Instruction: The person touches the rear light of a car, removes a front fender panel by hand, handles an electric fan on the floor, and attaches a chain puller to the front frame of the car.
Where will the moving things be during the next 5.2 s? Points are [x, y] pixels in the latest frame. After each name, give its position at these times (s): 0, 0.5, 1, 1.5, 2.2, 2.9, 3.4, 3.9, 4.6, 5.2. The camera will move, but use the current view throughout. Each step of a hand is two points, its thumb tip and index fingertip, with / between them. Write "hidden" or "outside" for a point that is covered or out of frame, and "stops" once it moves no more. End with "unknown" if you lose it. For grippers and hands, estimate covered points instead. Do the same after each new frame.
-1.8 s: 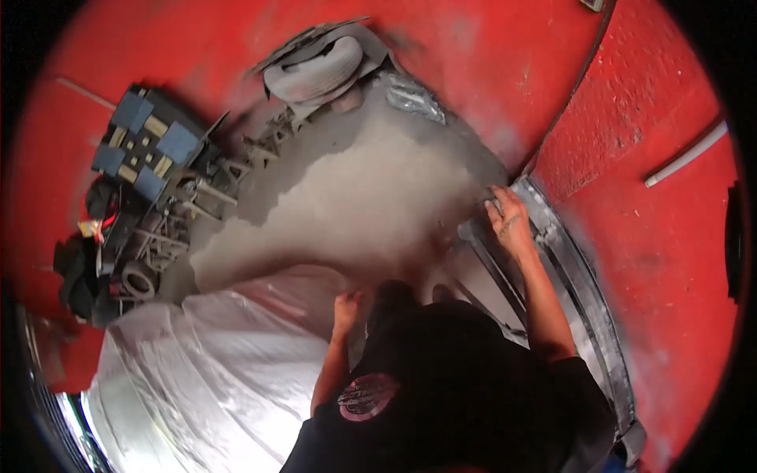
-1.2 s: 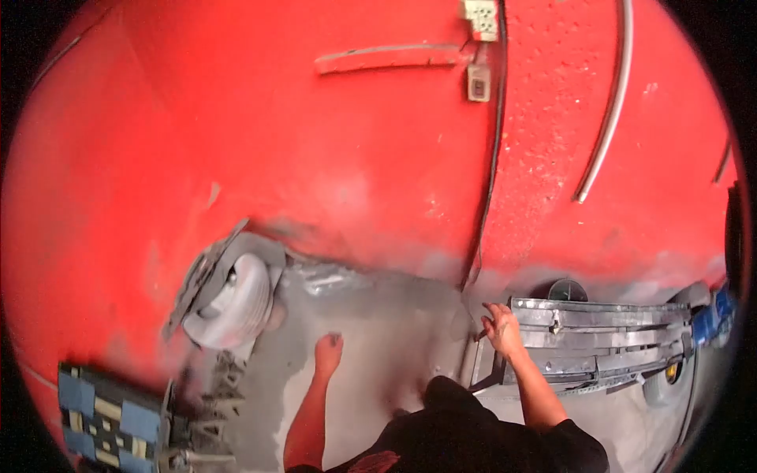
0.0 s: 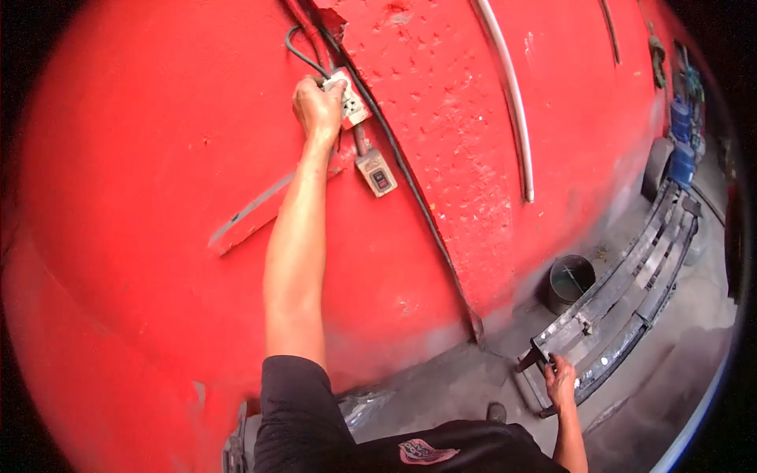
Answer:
left hand: [340, 84]/[323, 85] [322, 95]/[311, 97] [587, 295]/[582, 296] [695, 312]/[693, 310] unknown
right hand: [549, 366]/[553, 355] [555, 400]/[563, 388] [611, 469]/[614, 460] [661, 414]/[661, 410] unknown

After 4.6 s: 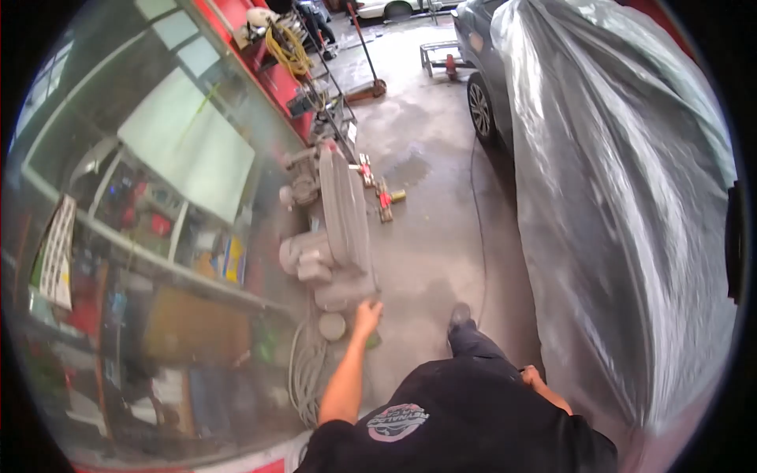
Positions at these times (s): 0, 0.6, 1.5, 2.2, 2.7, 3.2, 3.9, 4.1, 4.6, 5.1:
left hand: [381, 304]/[377, 301] [385, 233]/[386, 239] [375, 102]/[374, 108] [377, 23]/[377, 26] outside outside [391, 22]/[390, 22] [407, 17]/[407, 18] outside/[447, 1] [464, 5]/[464, 7]
right hand: [518, 375]/[518, 370] [464, 147]/[466, 148] [436, 54]/[437, 55] [433, 52]/[433, 54] [419, 30]/[420, 31] [413, 28]/[416, 30] [428, 7]/[430, 8] [436, 13]/[437, 14] [453, 18]/[454, 20] [496, 12]/[497, 13]

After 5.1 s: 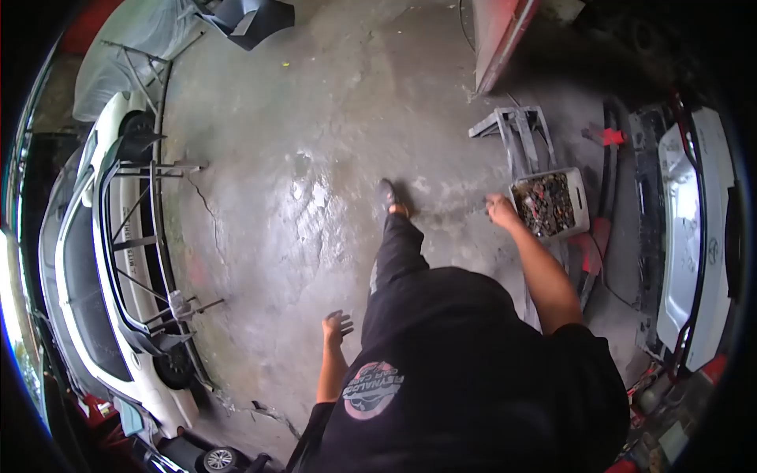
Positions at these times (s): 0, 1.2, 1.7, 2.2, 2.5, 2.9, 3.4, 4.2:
left hand: [341, 311]/[342, 308] [316, 18]/[319, 23] outside outside outside outside outside unknown
right hand: [489, 204]/[487, 199] outside outside outside outside outside outside outside

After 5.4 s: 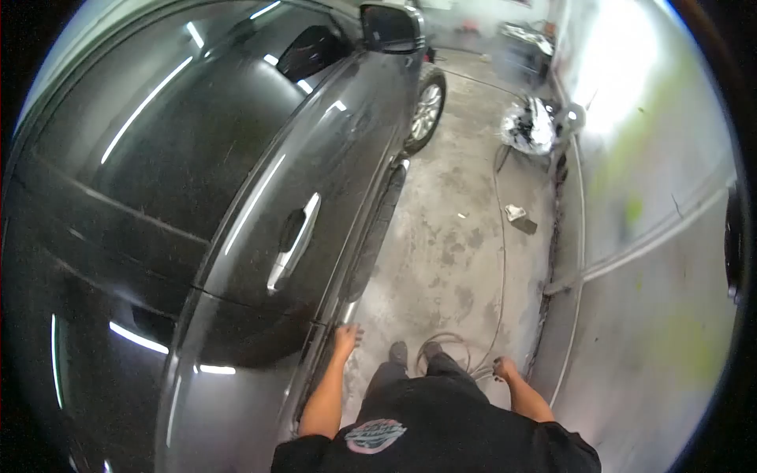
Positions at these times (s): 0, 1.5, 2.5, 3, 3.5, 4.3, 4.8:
left hand: [356, 326]/[360, 326] outside unknown
right hand: [494, 367]/[494, 363] outside outside outside outside outside outside

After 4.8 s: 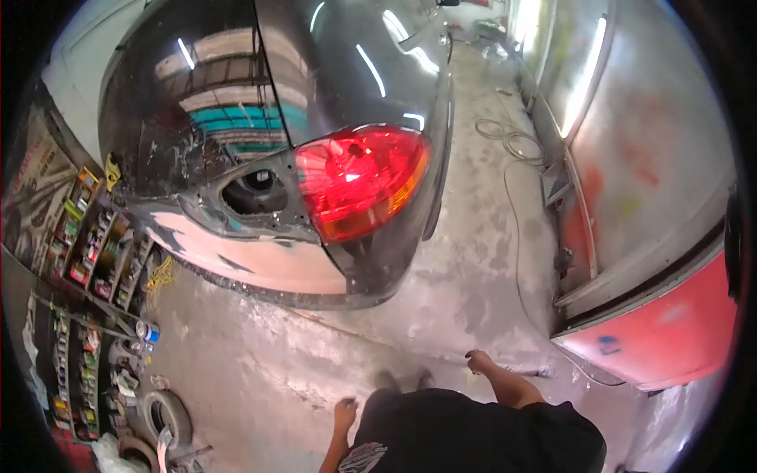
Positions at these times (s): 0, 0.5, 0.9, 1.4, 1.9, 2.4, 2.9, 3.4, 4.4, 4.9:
left hand: [357, 403]/[354, 398] [296, 414]/[298, 411] [273, 424]/[277, 422] [185, 393]/[188, 392] [150, 384]/[153, 384] [114, 326]/[116, 327] [119, 320]/[121, 321] [116, 299]/[118, 299] [117, 294]/[119, 295] [117, 300]/[120, 301]
right hand: [472, 362]/[465, 357] [383, 346]/[378, 343] [295, 331]/[291, 330] [169, 291]/[168, 292] [123, 254]/[123, 250] [92, 199]/[89, 192] [101, 183]/[95, 174] unknown

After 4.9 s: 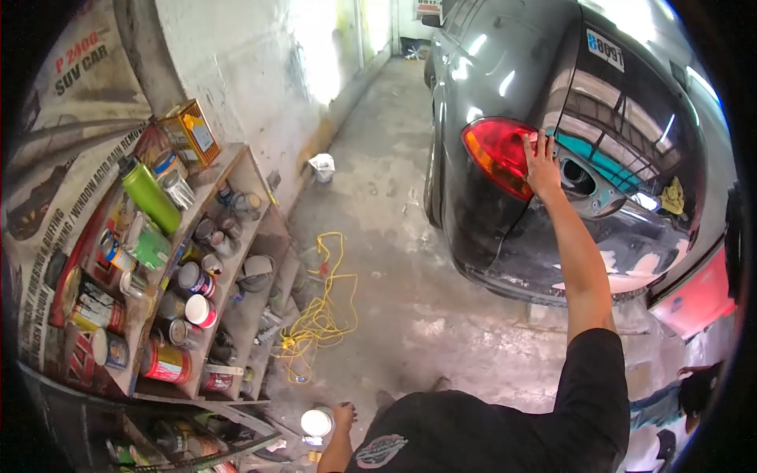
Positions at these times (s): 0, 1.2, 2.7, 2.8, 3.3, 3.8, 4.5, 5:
left hand: [352, 404]/[352, 403] [359, 409]/[359, 408] [573, 336]/[570, 339] [604, 319]/[600, 321] [693, 269]/[694, 267] [699, 239]/[702, 232] [700, 241]/[703, 234] [695, 244]/[697, 240]
right hand: [533, 166]/[527, 135] [494, 303]/[492, 279] [607, 406]/[604, 404] [616, 393]/[612, 392] [636, 365]/[634, 364] [664, 315]/[663, 314] stops

